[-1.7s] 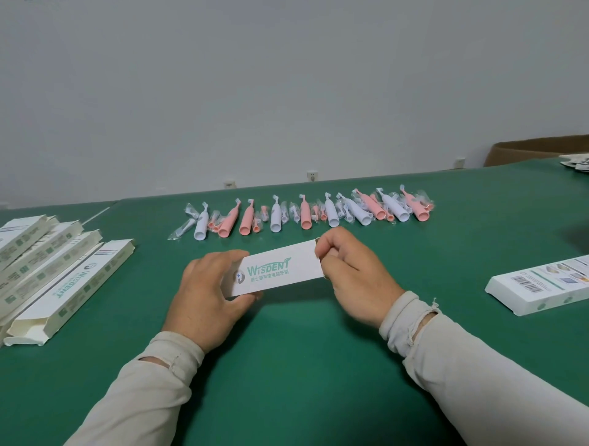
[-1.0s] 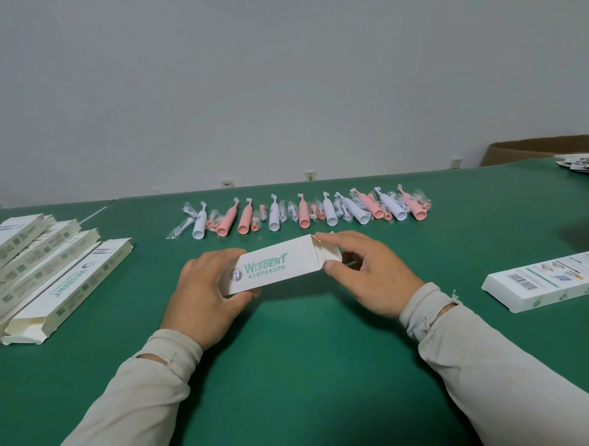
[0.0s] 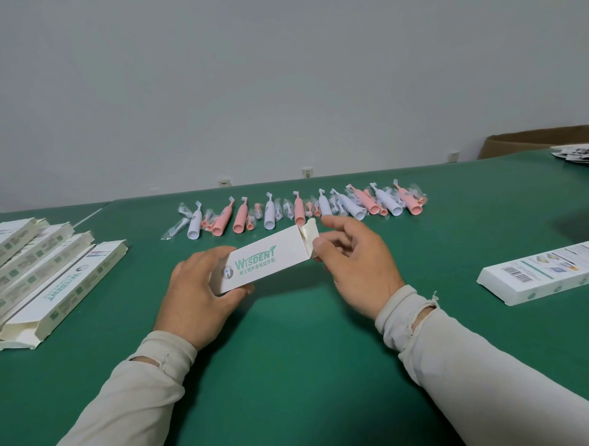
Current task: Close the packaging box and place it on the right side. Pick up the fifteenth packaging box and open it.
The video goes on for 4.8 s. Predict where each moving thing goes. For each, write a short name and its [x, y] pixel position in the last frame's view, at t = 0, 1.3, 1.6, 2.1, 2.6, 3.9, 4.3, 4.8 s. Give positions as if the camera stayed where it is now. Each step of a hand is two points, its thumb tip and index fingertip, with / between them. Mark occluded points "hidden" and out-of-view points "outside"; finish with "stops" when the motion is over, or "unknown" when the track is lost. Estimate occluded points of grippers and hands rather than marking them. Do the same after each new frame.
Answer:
white Wisdent toothbrush box: [265, 257] [349, 282] [478, 359] outside [523, 305] stops
white Wisdent toothbrush box: [67, 290] [67, 290] [67, 290] [67, 290] [67, 290] [158, 227] [304, 222] [201, 252]
left hand: [247, 287]/[238, 253] [301, 304]/[291, 273] [303, 292]/[302, 286] [299, 301]/[298, 305] [251, 273]/[252, 283] [152, 266]/[123, 265] [279, 261]/[285, 249] [213, 230]/[228, 243]
right hand: [315, 238]/[318, 220] [316, 296]/[297, 281] [484, 373]/[482, 350] [546, 319]/outside [304, 285]/[322, 285] [239, 276]/[241, 280] [294, 239]/[290, 239] [252, 284]/[260, 279]

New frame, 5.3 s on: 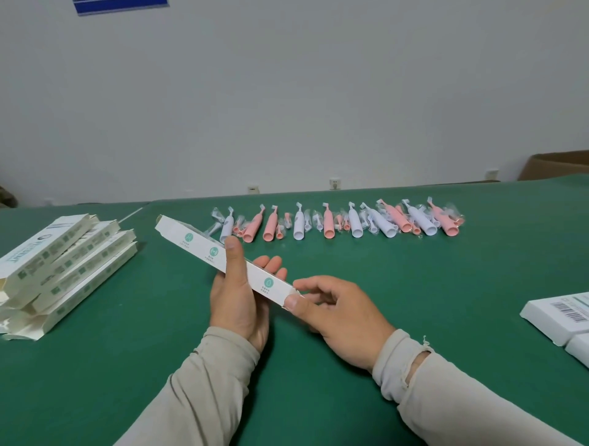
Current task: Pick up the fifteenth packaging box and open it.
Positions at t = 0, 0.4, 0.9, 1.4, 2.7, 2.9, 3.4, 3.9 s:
white Wisdent toothbrush box: [228, 259] [234, 258] [235, 271] [247, 268] [246, 238] [294, 242] [311, 259] [309, 250]
left hand: [234, 238]/[248, 254] [253, 239]/[265, 248] [234, 243]/[284, 263] [251, 241]/[292, 262] [265, 234]/[272, 237] [282, 276]/[267, 242] [282, 289]/[274, 254] [282, 283]/[275, 248]
right hand: [285, 299]/[291, 288] [287, 298]/[305, 274] [282, 313]/[289, 290] [292, 293]/[300, 295] [307, 286]/[312, 277] [354, 250]/[356, 246] [364, 245]/[353, 235] [387, 232]/[382, 210]

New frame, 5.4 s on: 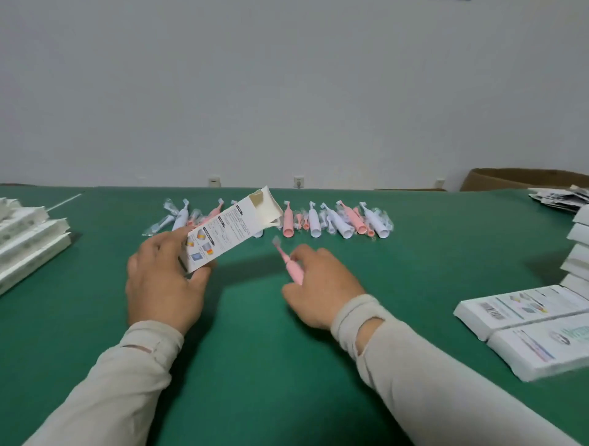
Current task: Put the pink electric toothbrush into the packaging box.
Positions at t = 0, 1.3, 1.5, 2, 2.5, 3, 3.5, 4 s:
white Wisdent toothbrush box: [226, 231] [240, 264] [242, 267] [242, 269] [249, 268] [249, 271] [249, 274] [234, 261]
pink electric toothbrush: [294, 269] [320, 249] [290, 269] hidden hidden hidden hidden hidden
left hand: [206, 264]/[191, 232] [210, 294]/[210, 253] [208, 292]/[207, 254] [214, 293]/[209, 255] [220, 298]/[213, 261] [218, 298]/[211, 258] [221, 301]/[214, 265] [204, 290]/[193, 261]
right hand: [286, 282]/[289, 261] [318, 244]/[320, 248] [299, 259]/[304, 267] [294, 279]/[279, 270] [304, 266]/[297, 262] [301, 272]/[288, 267] [303, 276]/[285, 270] [305, 285]/[307, 286]

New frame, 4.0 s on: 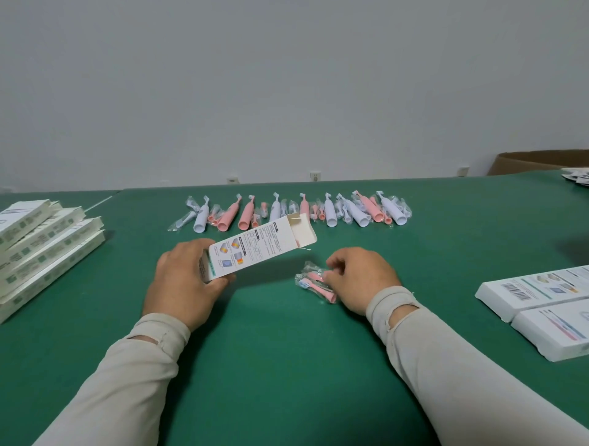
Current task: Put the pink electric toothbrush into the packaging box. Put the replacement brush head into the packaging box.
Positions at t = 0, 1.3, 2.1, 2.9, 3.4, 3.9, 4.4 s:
white Wisdent toothbrush box: [255, 246] [274, 255] [259, 245] [268, 252] [276, 255] stops
wrapped pink replacement brush head: [318, 275] [330, 236] hidden hidden hidden hidden hidden
wrapped pink replacement brush head: [317, 289] [317, 289] [317, 289] [334, 236] [357, 223] [345, 224] [336, 227]
left hand: [228, 274]/[218, 247] [248, 279]/[240, 247] [233, 273]/[222, 246] [243, 278]/[234, 249] [250, 280]/[240, 248] stops
right hand: [324, 267]/[326, 269] [330, 229]/[333, 215] [319, 267]/[324, 264] [337, 221]/[344, 205] [359, 209]/[357, 202] [357, 214]/[351, 190] [340, 224]/[347, 223]

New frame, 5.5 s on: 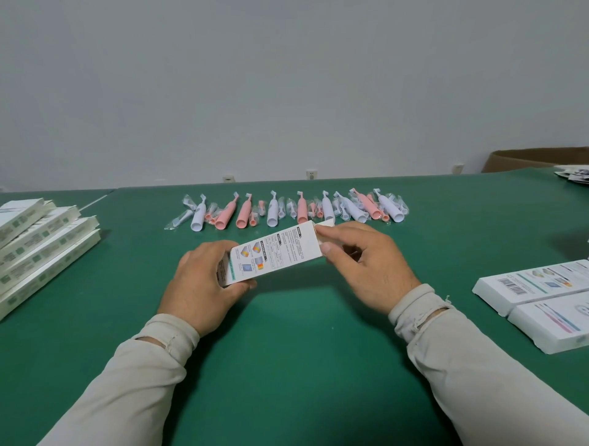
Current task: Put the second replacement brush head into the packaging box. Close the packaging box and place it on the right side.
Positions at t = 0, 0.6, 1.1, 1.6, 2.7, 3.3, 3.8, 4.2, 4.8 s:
white Wisdent toothbrush box: [274, 252] [271, 249] [272, 250] [270, 248] [520, 267] [573, 275] [499, 275] stops
white Wisdent toothbrush box: [18, 218] [18, 218] [18, 218] [18, 218] [18, 218] [18, 218] [18, 218] [18, 218] outside
left hand: [252, 280]/[241, 249] [249, 276]/[236, 246] [250, 276]/[238, 245] [251, 276]/[237, 243] [303, 293]/[307, 282] [302, 294]/[305, 287] [230, 260]/[231, 259] [139, 237]/[120, 220] outside
right hand: [325, 242]/[314, 225] [323, 236]/[324, 227] [322, 237]/[317, 236] [322, 248]/[308, 226] [488, 264]/[493, 253] [485, 273]/[523, 262] [268, 289]/[269, 283] [260, 290]/[260, 293] [261, 284]/[261, 286]

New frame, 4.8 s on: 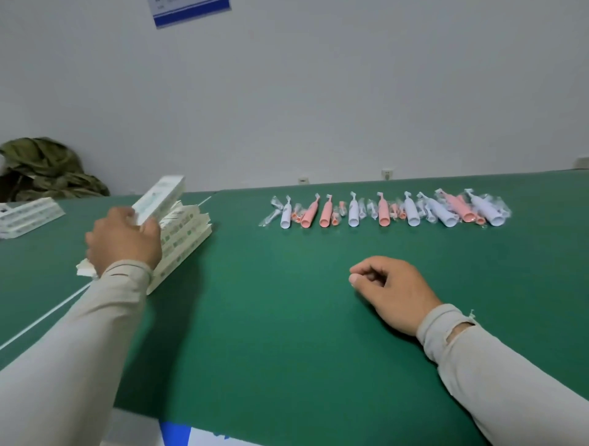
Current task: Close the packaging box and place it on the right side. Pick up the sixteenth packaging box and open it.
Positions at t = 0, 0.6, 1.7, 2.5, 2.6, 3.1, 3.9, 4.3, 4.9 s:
white Wisdent toothbrush box: [152, 205] [398, 225] [314, 249] [319, 240] [325, 236] [327, 238] [336, 231] [354, 224] [372, 248]
left hand: [149, 221]/[131, 217] [385, 245]/[371, 229] [300, 221]/[338, 238] [325, 216]/[337, 220] [339, 217]/[337, 205] [338, 219]/[344, 217] [351, 223]/[355, 214] [338, 258]/[328, 234] [345, 275]/[344, 241]
right hand: [350, 277]/[351, 278] [404, 240]/[386, 241] [354, 273]/[354, 275] [351, 269]/[363, 278] [353, 267]/[363, 277] [358, 262]/[364, 268] [366, 258]/[375, 258] [438, 229]/[437, 224] [421, 245]/[407, 221]

